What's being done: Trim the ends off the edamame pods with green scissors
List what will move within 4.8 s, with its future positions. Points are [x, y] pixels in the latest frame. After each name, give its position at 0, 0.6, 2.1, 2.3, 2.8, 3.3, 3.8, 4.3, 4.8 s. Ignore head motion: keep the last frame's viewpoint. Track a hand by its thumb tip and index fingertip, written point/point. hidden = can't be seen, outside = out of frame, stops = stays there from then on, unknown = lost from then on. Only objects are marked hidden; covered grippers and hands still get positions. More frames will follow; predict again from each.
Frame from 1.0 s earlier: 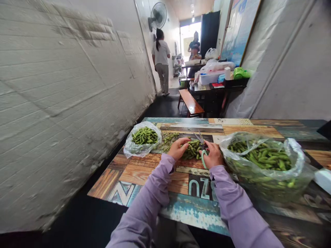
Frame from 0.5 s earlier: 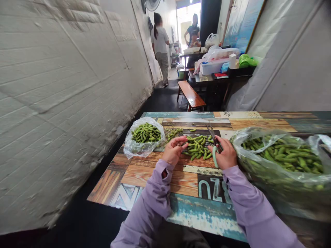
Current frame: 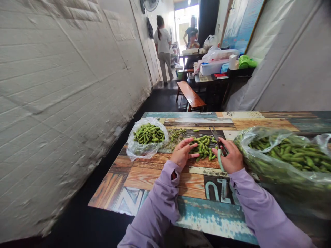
green-handled scissors: [219, 147] [217, 148] [206, 155] [204, 158] [203, 161] [203, 160] [203, 160] [208, 156] [203, 160]
left hand: [192, 145]/[192, 141] [191, 154]/[189, 154] [193, 151]/[192, 150] [194, 152]/[192, 151] [196, 154]/[195, 153] [196, 155]/[195, 155] [195, 156]/[194, 156] [187, 147]/[185, 148] [192, 152]/[192, 150]
right hand: [215, 148]/[218, 138] [214, 150]/[216, 139] [203, 160]/[203, 147] [202, 163]/[200, 149] [200, 166]/[197, 152] [201, 166]/[197, 153] [202, 166]/[197, 153] [204, 159]/[204, 146] [199, 165]/[197, 150]

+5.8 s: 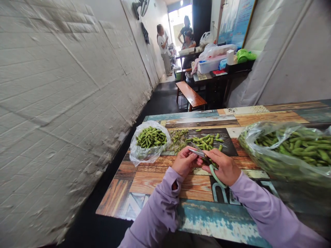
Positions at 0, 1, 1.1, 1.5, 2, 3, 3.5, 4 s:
green-handled scissors: [208, 161] [218, 151] [218, 151] [216, 152] [215, 154] [209, 161] [208, 161] [212, 155]
small handful of edamame pods: [194, 154] [203, 157] [205, 158] [198, 156] [195, 152] [191, 154] [190, 155] [188, 152]
left hand: [197, 155]/[196, 153] [207, 161]/[207, 159] [208, 163]/[209, 161] [204, 159]/[201, 158] [197, 153]/[199, 149] [201, 156]/[199, 153] [201, 156]/[200, 155] [196, 152]/[193, 152]
right hand: [205, 167]/[201, 153] [213, 155]/[213, 142] [212, 155]/[213, 143] [211, 156]/[211, 144] [211, 158]/[210, 146] [206, 167]/[201, 153] [205, 168]/[201, 154] [208, 161]/[206, 149]

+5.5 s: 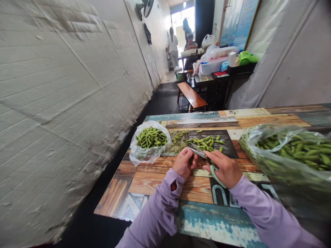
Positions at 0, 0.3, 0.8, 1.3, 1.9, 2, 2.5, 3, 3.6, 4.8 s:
green-handled scissors: [209, 162] [218, 153] [221, 151] [219, 154] [212, 159] stops
small handful of edamame pods: [191, 158] [187, 153] [208, 156] [193, 153] [192, 153] [193, 153] [194, 154] [194, 154] [193, 153] [193, 156]
left hand: [195, 150]/[193, 153] [187, 147]/[185, 149] [211, 159]/[212, 157] [203, 154]/[199, 153] [202, 153]/[203, 151] [202, 153]/[204, 151] [203, 154]/[205, 153] [204, 154]/[206, 153] [202, 153]/[201, 153] [197, 148]/[196, 148]
right hand: [206, 166]/[203, 153] [212, 157]/[212, 144] [216, 153]/[217, 143] [214, 156]/[214, 145] [208, 165]/[206, 150] [208, 165]/[205, 151] [207, 166]/[204, 152] [207, 165]/[204, 153] [209, 163]/[207, 151] [207, 165]/[205, 151]

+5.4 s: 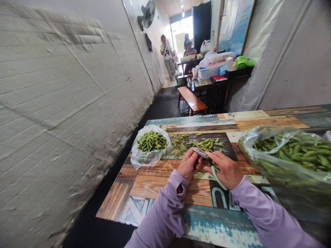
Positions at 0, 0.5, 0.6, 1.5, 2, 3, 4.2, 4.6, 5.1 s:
green-handled scissors: [211, 162] [219, 157] [222, 155] [218, 157] [212, 161] [212, 161] [217, 157] [217, 158] [216, 160]
small handful of edamame pods: [196, 160] [190, 155] [186, 154] [193, 154] [193, 155] [193, 154] [189, 156] [186, 158] [158, 140]
left hand: [199, 152]/[200, 154] [190, 147]/[192, 147] [185, 145]/[187, 150] [202, 156]/[199, 155] [201, 153]/[200, 154] [202, 154]/[202, 153] [194, 148]/[193, 149] [188, 147]/[189, 148] [166, 132]/[164, 135]
right hand: [207, 168]/[204, 154] [213, 158]/[213, 147] [215, 155]/[216, 145] [213, 158]/[212, 148] [208, 165]/[206, 152] [208, 165]/[206, 153] [212, 160]/[211, 149] [213, 160]/[212, 149] [212, 161]/[210, 151]

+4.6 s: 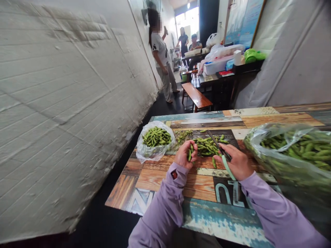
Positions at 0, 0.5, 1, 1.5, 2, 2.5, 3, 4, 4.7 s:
green-handled scissors: [222, 154] [220, 156] [226, 150] [232, 147] [231, 148] [229, 150] [219, 158] stops
small handful of edamame pods: [190, 153] [162, 135] hidden hidden hidden hidden hidden hidden hidden
green edamame pod: hidden hidden hidden hidden [213, 151] [201, 149] [207, 152] [212, 153] [204, 148]
left hand: [192, 142]/[193, 143] [171, 127]/[169, 130] [182, 144]/[184, 138] [220, 161]/[223, 154] [215, 154]/[217, 154] [202, 150]/[201, 146] [207, 153]/[206, 149] [214, 156]/[215, 156] [208, 152]/[208, 151]
right hand: [217, 155]/[216, 145] [217, 157]/[215, 147] [221, 152]/[221, 143] [226, 147]/[226, 138] [224, 149]/[224, 139] [221, 150]/[222, 140] [212, 160]/[211, 149] stops

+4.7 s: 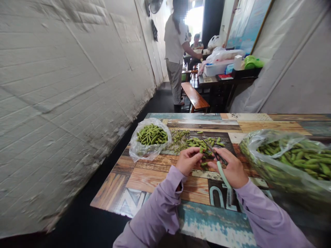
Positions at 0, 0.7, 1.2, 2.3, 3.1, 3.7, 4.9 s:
green-handled scissors: [217, 159] [212, 163] [213, 162] [211, 161] [211, 162] [213, 160] [215, 158]
left hand: [205, 155]/[205, 153] [205, 154]/[203, 156] [203, 154]/[201, 154] [199, 152]/[195, 151] [201, 153]/[197, 151] [199, 152]/[194, 149] [201, 159]/[205, 161]
right hand: [210, 161]/[211, 150] [207, 168]/[206, 155] [208, 167]/[206, 156] [206, 167]/[205, 153] [205, 169]/[205, 155] [209, 164]/[207, 154] [211, 161]/[210, 151]

